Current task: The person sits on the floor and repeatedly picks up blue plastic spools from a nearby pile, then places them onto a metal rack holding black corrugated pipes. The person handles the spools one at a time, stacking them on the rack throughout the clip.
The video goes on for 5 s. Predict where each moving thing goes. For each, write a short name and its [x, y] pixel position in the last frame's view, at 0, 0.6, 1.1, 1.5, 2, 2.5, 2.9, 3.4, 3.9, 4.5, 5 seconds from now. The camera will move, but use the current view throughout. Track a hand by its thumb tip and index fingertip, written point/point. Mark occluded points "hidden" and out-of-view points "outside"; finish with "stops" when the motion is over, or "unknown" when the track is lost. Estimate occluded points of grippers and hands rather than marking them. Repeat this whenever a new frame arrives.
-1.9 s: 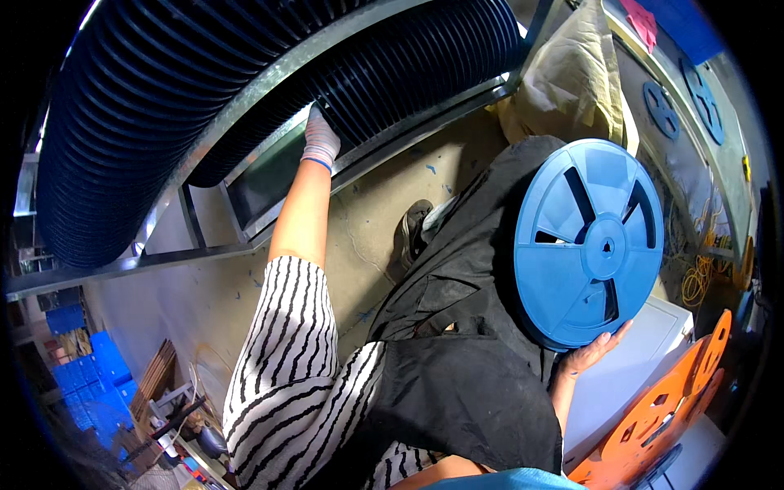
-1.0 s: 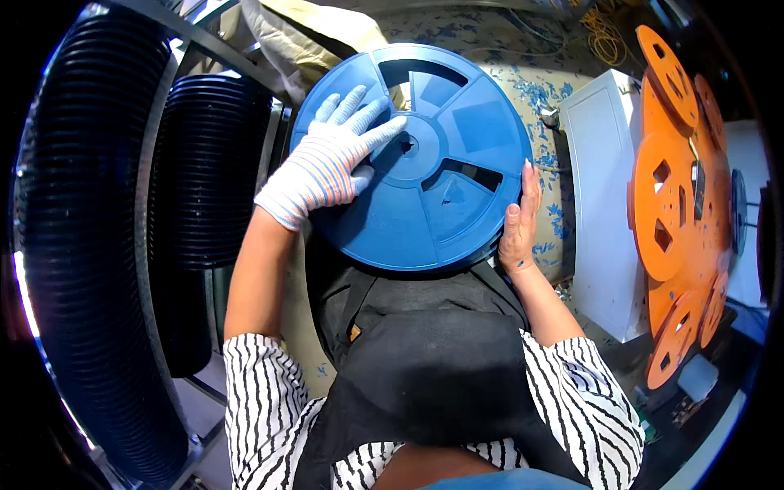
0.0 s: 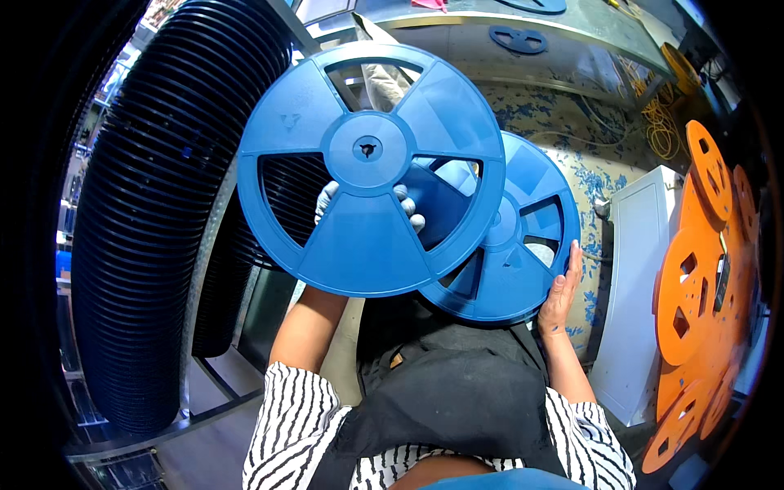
blue plastic spool: [370, 165] [334, 243] [297, 336] [283, 338] [267, 288] [278, 250] [276, 254] hidden hidden hidden hidden
blue plastic spool: [502, 225] [498, 220] [500, 204] [502, 205] [514, 204] [520, 206] [513, 206] [481, 219] [484, 219] [491, 87] [444, 122]
left hand: [333, 181]/[394, 177] [316, 261]/[361, 254] [285, 351]/[312, 329] [274, 341]/[290, 325] [263, 283]/[272, 277] [258, 246]/[269, 238] [257, 251]/[267, 244] [346, 248]/[316, 223] [448, 220]/[487, 183] [467, 85]/[518, 105] [409, 125]/[472, 132]
right hand: [560, 275]/[574, 244] [568, 272]/[582, 241] [574, 258]/[583, 228] [574, 257]/[584, 228] [574, 259]/[585, 230] [571, 262]/[585, 231] [569, 262]/[582, 233] [561, 264]/[582, 234] [564, 272]/[578, 242] [558, 271]/[568, 242] [559, 269]/[571, 241]

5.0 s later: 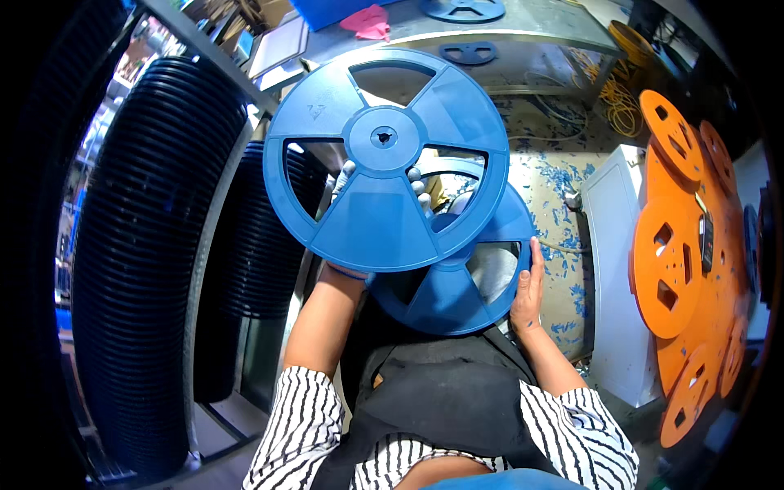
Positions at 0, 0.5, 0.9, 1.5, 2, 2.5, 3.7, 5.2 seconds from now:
blue plastic spool: [386, 154] [301, 275] [300, 376] [261, 331] [264, 303] [260, 302] hidden hidden
blue plastic spool: [451, 255] [459, 236] [459, 233] [474, 221] [465, 220] [482, 225] [408, 209] [310, 328]
left hand: [352, 164]/[410, 160] [279, 295]/[322, 278] [286, 390]/[301, 370] [255, 326]/[264, 323] [254, 300]/[262, 289] [266, 320]/[265, 321] [383, 243]/[382, 190] [288, 341]/[324, 318]
right hand: [526, 270]/[536, 241] [532, 264]/[542, 235] [532, 257]/[541, 228] [537, 251]/[546, 224] [530, 253]/[540, 223] [542, 251]/[557, 230] [548, 217]/[533, 202] [533, 216]/[534, 199]

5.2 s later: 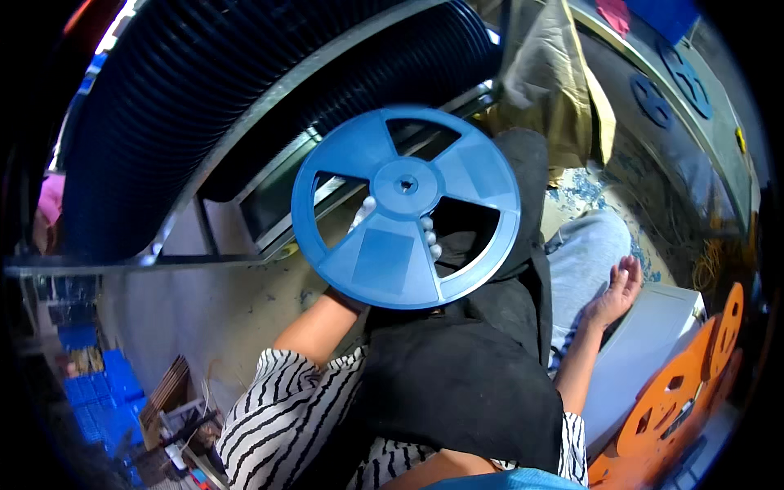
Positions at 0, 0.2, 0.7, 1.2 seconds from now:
blue plastic spool: [405, 201] [327, 250] [298, 183] [308, 160]
left hand: [370, 197]/[426, 202] [300, 247]/[337, 235] [298, 177]/[314, 178] [305, 147]/[316, 153]
right hand: [626, 271]/[636, 260] [626, 265]/[634, 252] [628, 258]/[637, 246] [626, 255]/[635, 242]

